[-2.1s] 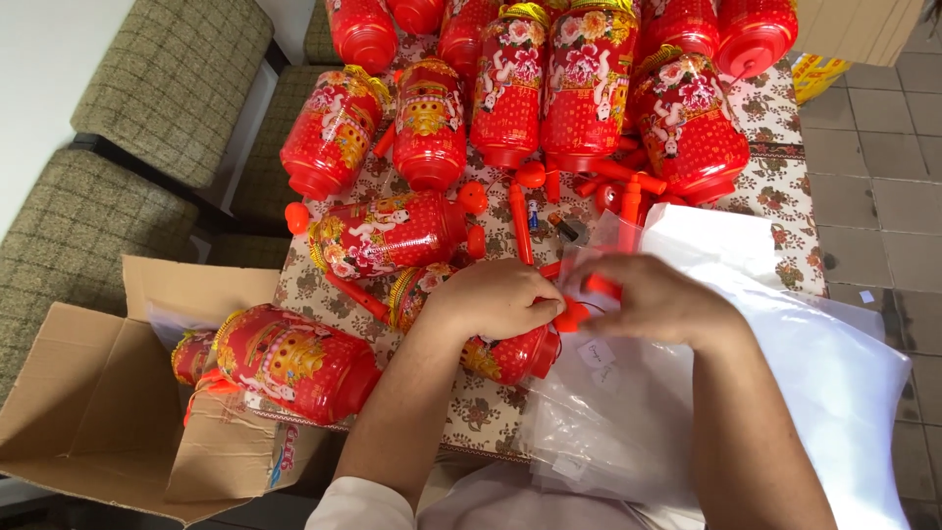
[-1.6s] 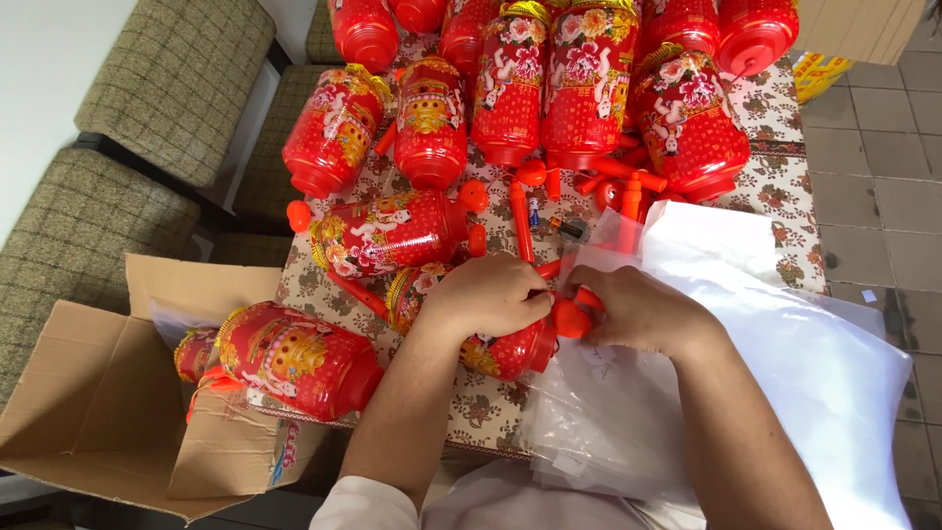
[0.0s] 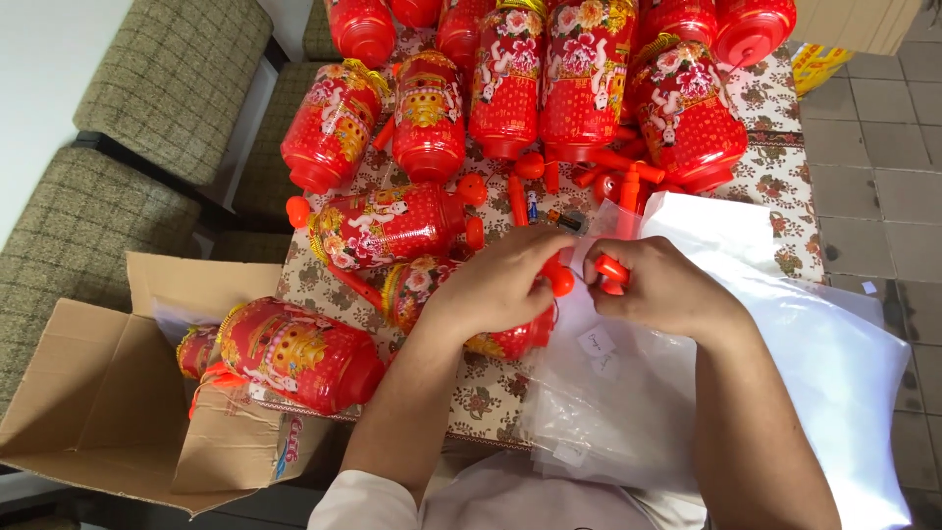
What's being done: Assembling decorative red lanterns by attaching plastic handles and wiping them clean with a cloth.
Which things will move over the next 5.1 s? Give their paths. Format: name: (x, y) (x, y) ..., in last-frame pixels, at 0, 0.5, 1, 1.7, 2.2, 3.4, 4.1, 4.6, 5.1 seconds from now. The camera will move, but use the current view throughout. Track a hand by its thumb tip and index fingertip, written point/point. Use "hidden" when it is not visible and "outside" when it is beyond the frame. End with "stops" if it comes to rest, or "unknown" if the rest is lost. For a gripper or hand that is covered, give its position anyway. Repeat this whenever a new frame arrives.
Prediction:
red plastic lantern handle: (611, 272) (620, 252) (604, 241) (664, 214) (654, 212) (616, 226) (610, 233) (618, 241) (619, 245)
left hand: (543, 281)/(574, 241) (554, 264)/(572, 258) (573, 263)/(590, 238) (571, 257)/(588, 232) (569, 260)/(578, 228) (565, 256)/(574, 235) (558, 242)/(573, 219) (564, 255)/(581, 223) (560, 255)/(582, 222)
right hand: (598, 296)/(594, 279) (583, 278)/(578, 245) (589, 242)/(591, 234) (746, 190)/(695, 182) (734, 204)/(696, 183) (663, 212)/(659, 199) (623, 234)/(621, 227) (619, 253)/(622, 233) (622, 251)/(628, 244)

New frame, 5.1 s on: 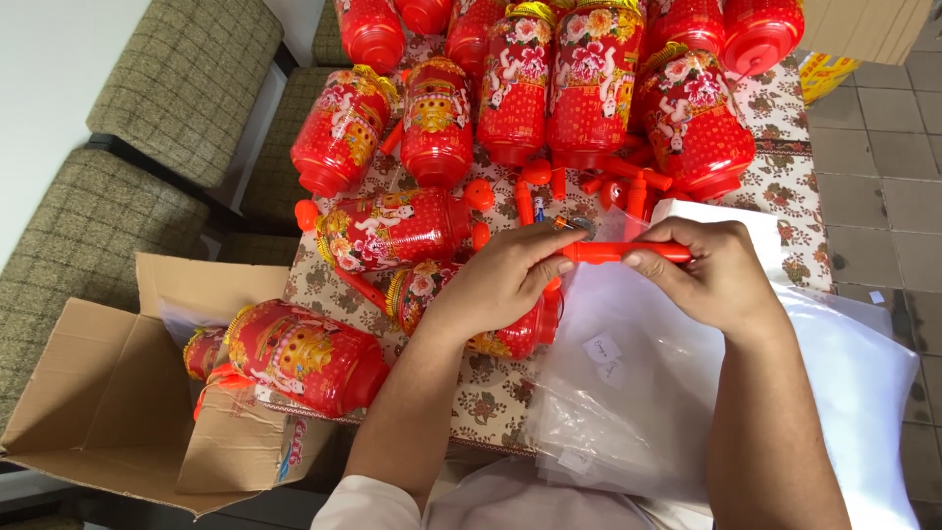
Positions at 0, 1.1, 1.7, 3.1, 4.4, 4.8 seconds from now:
red plastic lantern handle: (626, 253) (619, 259) (615, 256) (602, 254) (606, 323) (606, 323)
white wiping cloth: (729, 224) (729, 224) (729, 224) (707, 241) (586, 237) (596, 234)
left hand: (567, 263)/(589, 230) (569, 262)/(584, 241) (570, 258)/(582, 238) (554, 274)/(560, 253) (526, 203)/(540, 209) (540, 213)/(500, 167)
right hand: (629, 259)/(634, 253) (608, 262)/(614, 255) (606, 257)/(604, 247) (743, 217)/(737, 200) (650, 245)/(654, 212) (654, 234)/(645, 212)

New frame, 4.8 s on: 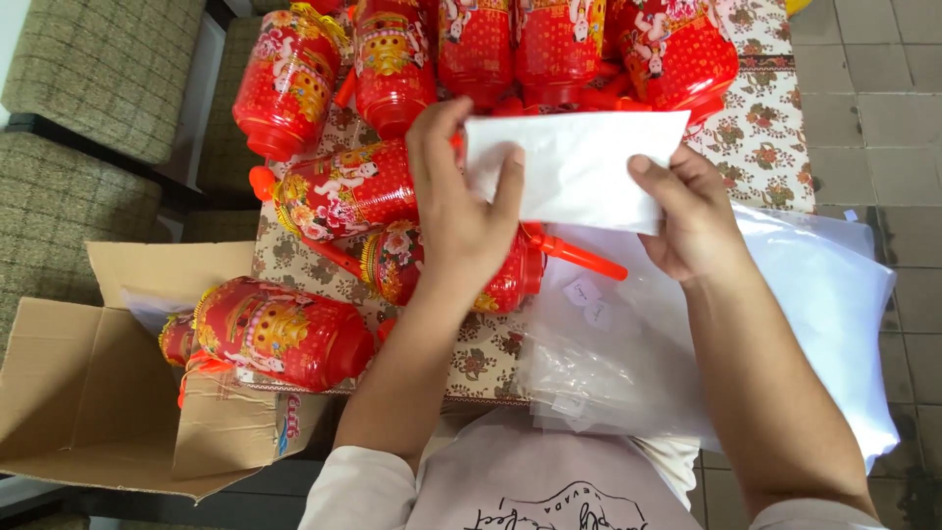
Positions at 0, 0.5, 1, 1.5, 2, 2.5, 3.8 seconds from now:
red plastic lantern handle: (581, 258) (581, 258) (581, 258) (581, 258) (581, 258) (581, 258) (611, 235)
white wiping cloth: (574, 169) (575, 185) (566, 196) (592, 182) (552, 158) (576, 180) (690, 164)
left hand: (512, 152)/(463, 102) (567, 207)/(573, 122) (478, 141)/(543, 103) (532, 177)/(537, 165) (546, 178)/(556, 200) (525, 163)/(522, 133) (545, 241)/(554, 257)
right hand: (635, 165)/(624, 142) (584, 255)/(577, 190) (640, 159)/(656, 122) (617, 183)/(628, 162) (555, 225)/(545, 206) (598, 200)/(596, 200) (706, 154)/(712, 139)

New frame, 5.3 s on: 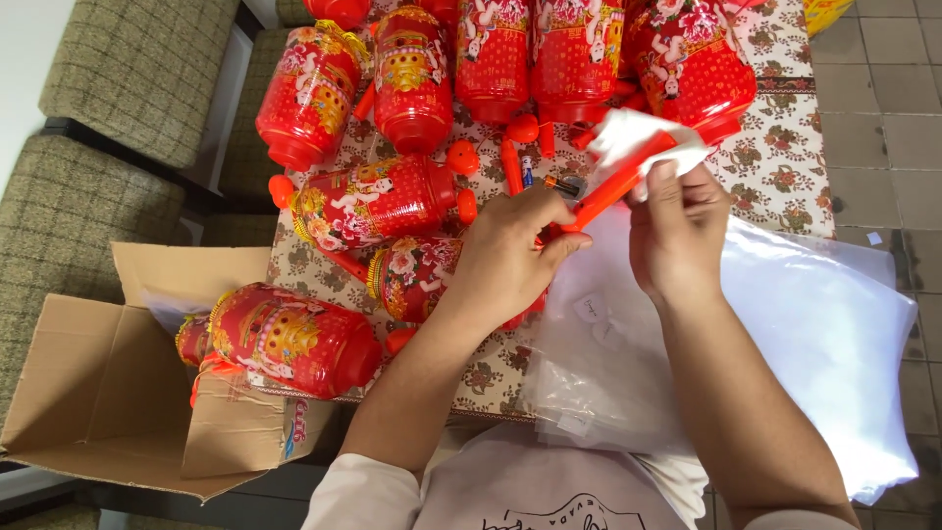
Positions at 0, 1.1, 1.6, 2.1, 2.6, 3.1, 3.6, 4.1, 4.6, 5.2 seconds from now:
red plastic lantern handle: (618, 183) (630, 184) (624, 178) (620, 192) (631, 180) (622, 175) (643, 168) (634, 187) (598, 160) (558, 209)
white wiping cloth: (645, 150) (663, 152) (614, 184) (669, 152) (668, 144) (622, 170) (649, 152) (644, 177) (604, 199) (584, 207)
left hand: (585, 237)/(570, 223) (579, 231)/(586, 217) (573, 227)/(583, 229) (579, 240)/(572, 219) (582, 232)/(576, 214) (588, 238)/(559, 213) (575, 224)/(575, 194) (581, 244)/(579, 218) (569, 230)/(567, 205) (558, 221)/(559, 204)
right hand: (662, 166)/(642, 165) (674, 176)/(661, 148) (599, 201)/(596, 179) (675, 171)/(684, 134) (694, 174)/(668, 164) (637, 179)/(633, 194) (672, 173)/(643, 168) (645, 178)/(617, 159) (581, 221)/(629, 155) (553, 223)/(561, 175)

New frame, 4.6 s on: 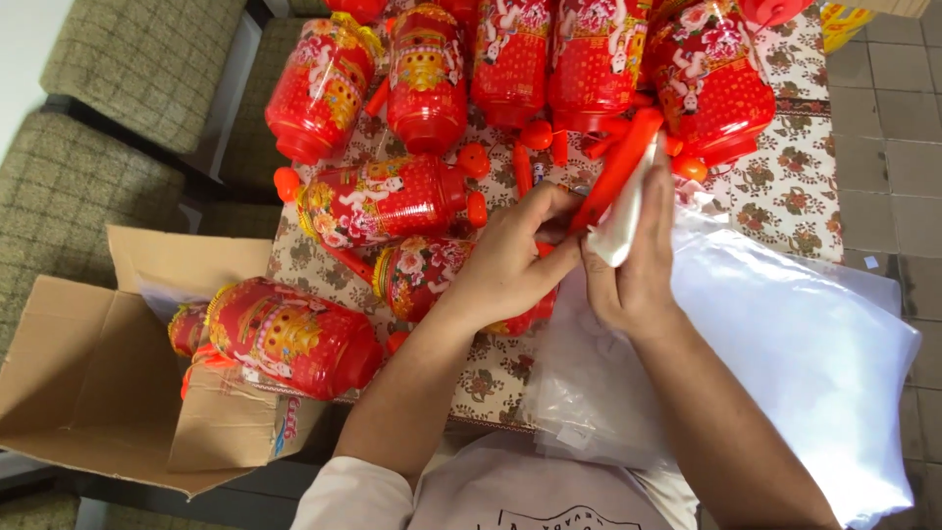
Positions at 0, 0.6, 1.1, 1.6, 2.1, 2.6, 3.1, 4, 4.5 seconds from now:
red plastic lantern handle: (617, 169) (569, 217) (560, 201) (589, 207) (661, 208) (616, 258) (653, 275) stops
red floral lantern with gold trim: (291, 337) (291, 337) (291, 337) (291, 337) (291, 337) (291, 337) (329, 303) (252, 290) (435, 96)
white wiping cloth: (626, 211) (600, 217) (580, 221) (615, 218) (667, 193) (612, 240) (432, 318) (533, 210) (595, 142)
left hand: (584, 240)/(585, 214) (574, 230)/(576, 212) (559, 210)/(562, 201) (571, 225)/(564, 168) (589, 252)/(594, 209) (564, 294)/(544, 257) (309, 345)/(269, 275) (47, 324)/(15, 259) (349, 88)/(325, 61)
right hand: (599, 232)/(656, 167) (567, 231)/(578, 182) (566, 265)/(570, 173) (602, 226)/(590, 210) (664, 204)/(653, 236) (610, 253)/(592, 218) (465, 330)/(411, 300) (340, 426)/(321, 321) (565, 179)/(559, 174)

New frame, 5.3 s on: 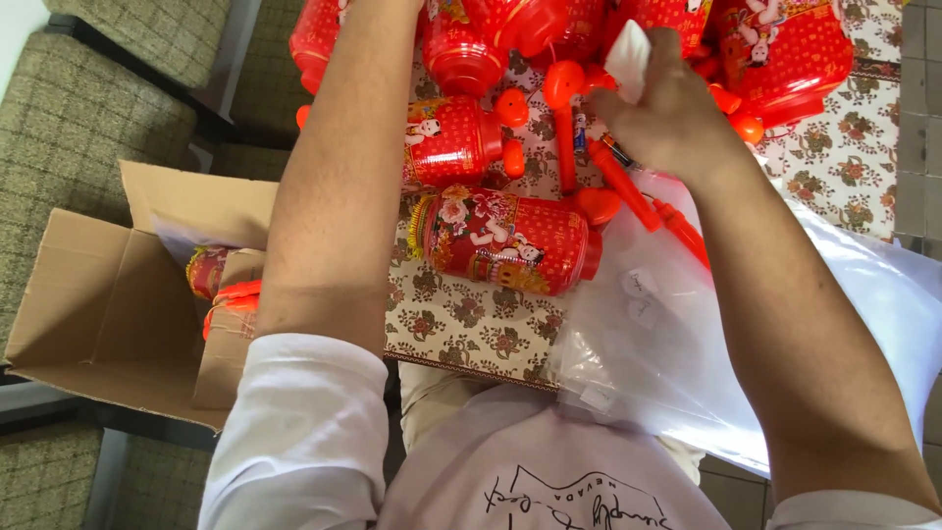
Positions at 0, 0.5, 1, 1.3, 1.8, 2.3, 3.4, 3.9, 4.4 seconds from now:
red plastic lantern handle: (684, 236) (684, 236) (644, 260) (587, 282) (614, 250) (586, 233) (600, 241) (586, 249) (594, 242)
red floral lantern with gold trim: (505, 240) (505, 240) (463, 289) (351, 296) (366, 258) stops
red floral lantern with gold trim: (508, 15) (521, 108) stops
white wiping cloth: (629, 62) (712, 204) (671, 269) (624, 280) (659, 211) (599, 240) (633, 244) (607, 252) (620, 247)
red plastic lantern handle: (623, 184) (602, 200) stops
left hand: (572, 56)/outside (611, 181)/(606, 107) (525, 313)/(560, 278) (422, 325)/(475, 274) (582, 257)/(593, 234) (583, 245)/(581, 240) (583, 256)/(564, 249) (588, 258)/(585, 242) (585, 257)/(597, 241)
right hand: (592, 93)/(641, 46) (706, 207)/(722, 211) (653, 294)/(683, 261) (618, 307)/(610, 242) (637, 228)/(632, 226) (596, 257)/(589, 214) (619, 257)/(620, 226) (597, 271)/(592, 227) (597, 264)/(596, 215)

